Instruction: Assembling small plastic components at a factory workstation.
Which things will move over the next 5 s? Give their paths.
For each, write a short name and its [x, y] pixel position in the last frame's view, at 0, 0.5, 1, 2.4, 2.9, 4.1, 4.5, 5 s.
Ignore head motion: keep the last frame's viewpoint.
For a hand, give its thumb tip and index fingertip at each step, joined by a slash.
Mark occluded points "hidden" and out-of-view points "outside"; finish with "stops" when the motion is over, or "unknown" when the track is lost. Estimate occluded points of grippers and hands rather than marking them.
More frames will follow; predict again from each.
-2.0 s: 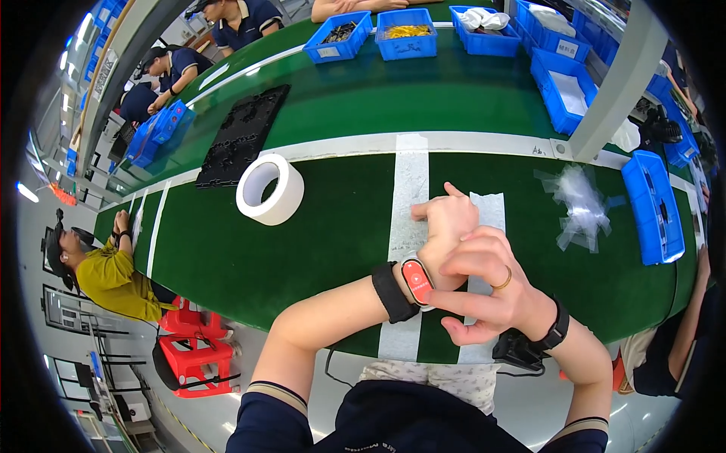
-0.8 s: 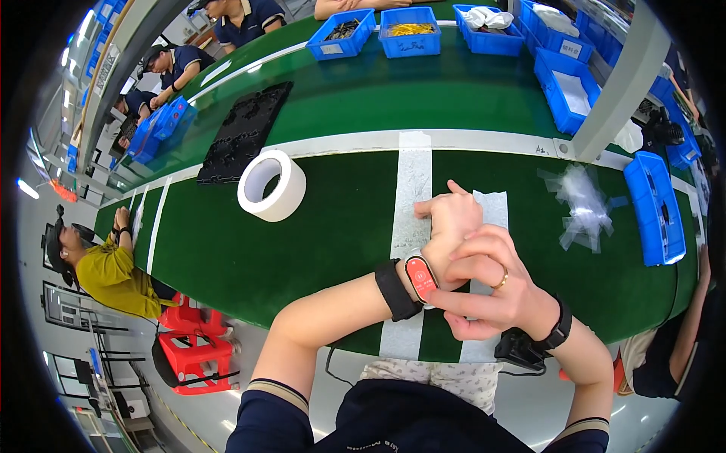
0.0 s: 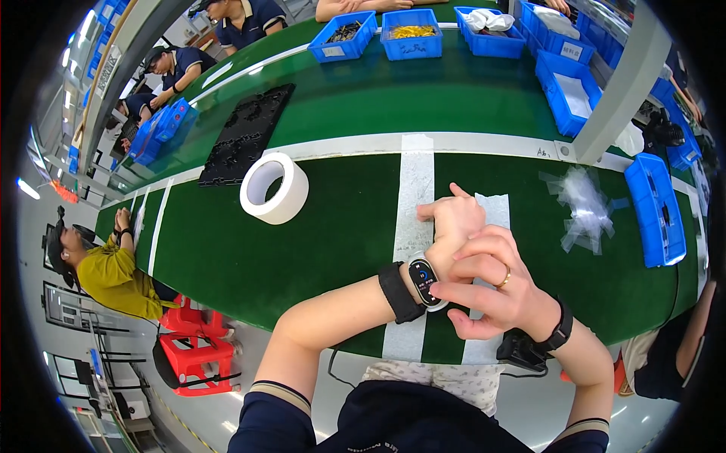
left hand: [456, 230]/[452, 183] [460, 233]/[458, 184] [477, 240]/[465, 187] [446, 213]/[439, 214] [451, 220]/[442, 219] [477, 224]/[472, 223] [517, 220]/[514, 216] [533, 236]/[529, 222]
right hand: [457, 306]/[436, 292] [446, 313]/[426, 277] [453, 303]/[447, 269] [470, 252]/[468, 205] [468, 261]/[457, 219] [480, 246]/[477, 218] [471, 274]/[481, 253] [464, 289]/[485, 264]

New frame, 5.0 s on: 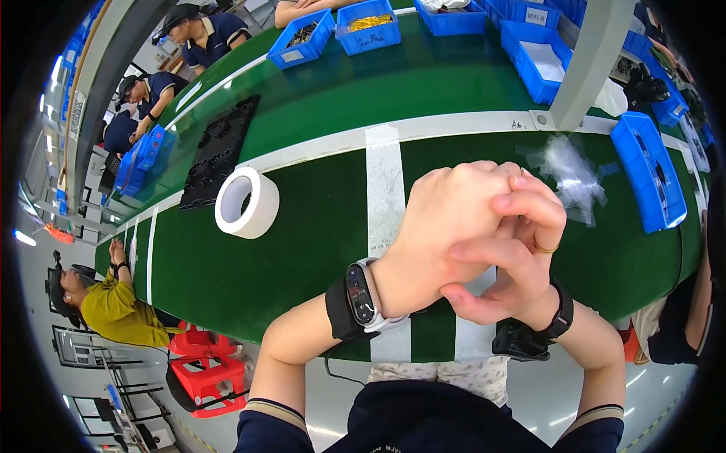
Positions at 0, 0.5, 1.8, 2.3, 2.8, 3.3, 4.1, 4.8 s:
right hand: [442, 284]/[458, 256] [450, 285]/[461, 266] [449, 296]/[464, 298] [453, 291]/[465, 292] [439, 306]/[466, 268] [433, 319]/[464, 275] [441, 339]/[449, 323] [449, 314]/[451, 364]

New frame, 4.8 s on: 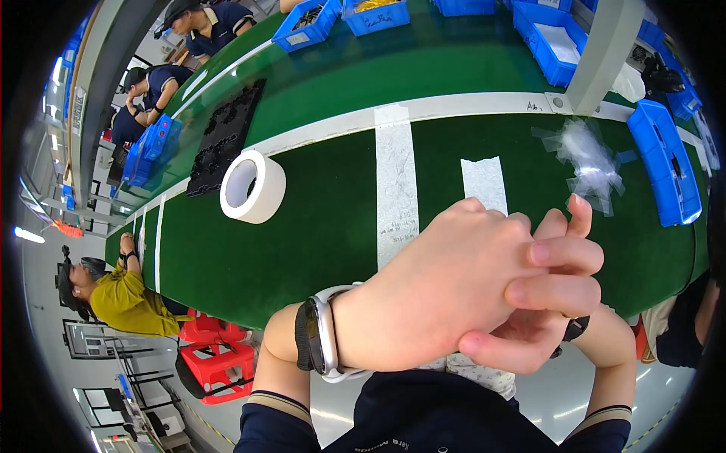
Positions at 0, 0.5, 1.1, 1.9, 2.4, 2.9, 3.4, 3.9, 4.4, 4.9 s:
small clear plastic film strip: hidden hidden hidden hidden hidden hidden hidden hidden [505, 135] [467, 156]
left hand: [531, 290]/[537, 268] [517, 302]/[518, 279] [490, 273]/[504, 267] [444, 145]/[452, 151] [430, 154]/[441, 160] unknown
right hand: [459, 307]/[458, 361] [460, 324]/[460, 365] [460, 303]/[466, 306] [518, 124]/[530, 92] [530, 141]/[548, 102] [546, 144]/[548, 122] [542, 142]/[544, 139] [539, 132]/[551, 136] [527, 133]/[531, 136] [493, 166]/[492, 163]

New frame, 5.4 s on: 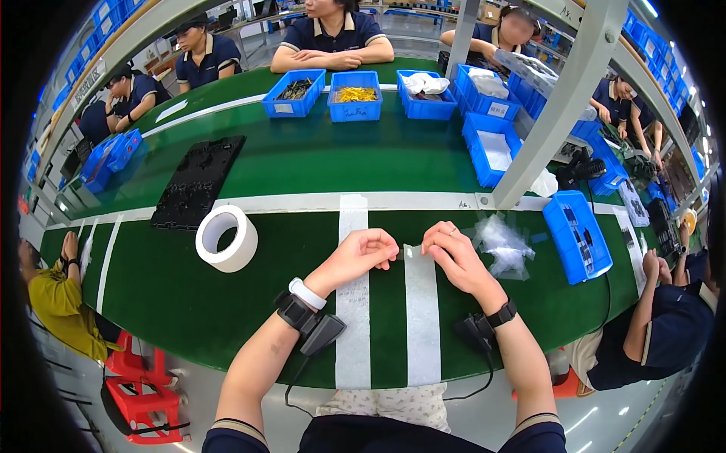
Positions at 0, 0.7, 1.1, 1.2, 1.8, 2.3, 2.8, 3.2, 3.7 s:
left hand: [396, 247]/[396, 251] [404, 255]/[403, 256] [405, 259]/[402, 263] [405, 260]/[402, 264] [403, 254]/[400, 265] stops
right hand: [431, 248]/[429, 250] [414, 260]/[416, 253] [412, 263]/[415, 256] stops

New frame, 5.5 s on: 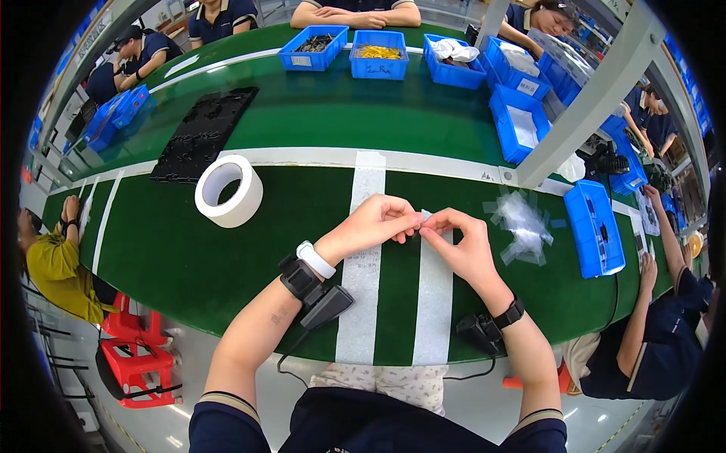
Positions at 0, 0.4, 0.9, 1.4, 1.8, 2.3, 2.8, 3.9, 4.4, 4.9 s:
small clear plastic film strip: [421, 223] [421, 228] [419, 232] [417, 240] [414, 251] [418, 236] [419, 224] hidden [505, 187] [427, 207]
right hand: [425, 231]/[427, 223] [426, 233]/[429, 227] [424, 237]/[426, 231] [425, 233]/[430, 230] [423, 247]/[428, 247] [423, 252]/[433, 254] [434, 226]/[440, 230] [555, 209]/[561, 206] [518, 189]/[504, 183] [456, 192]/[430, 193]

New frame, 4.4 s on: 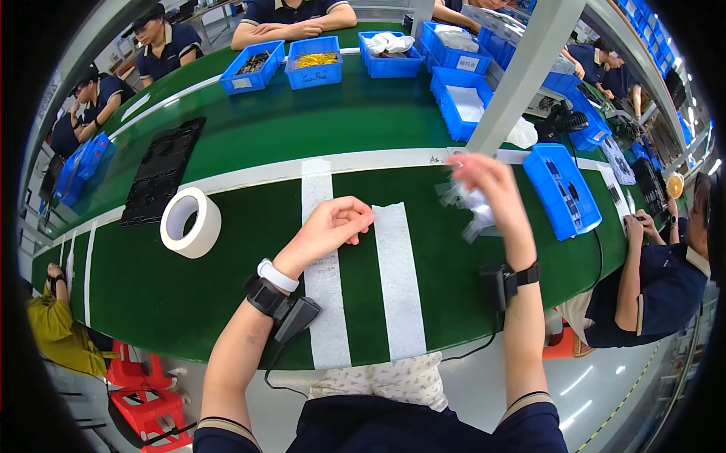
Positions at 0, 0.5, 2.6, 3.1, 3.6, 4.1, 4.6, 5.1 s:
small clear plastic film strip: [454, 166] [379, 202] hidden [493, 170] [394, 194] [382, 209] [380, 211] [379, 221]
left hand: [371, 216]/[370, 220] [367, 206]/[369, 225] [369, 217]/[369, 223] [369, 217]/[370, 223] [372, 212]/[377, 201] [370, 206]/[376, 203] [372, 211]/[375, 213] [374, 222]/[373, 228]
right hand: [468, 166]/[453, 163] [404, 182]/[379, 188] [514, 181]/[513, 172] [506, 173]/[506, 171] [416, 183]/[414, 161] [395, 212]/[388, 197] [389, 216]/[387, 205] [386, 227]/[389, 220]

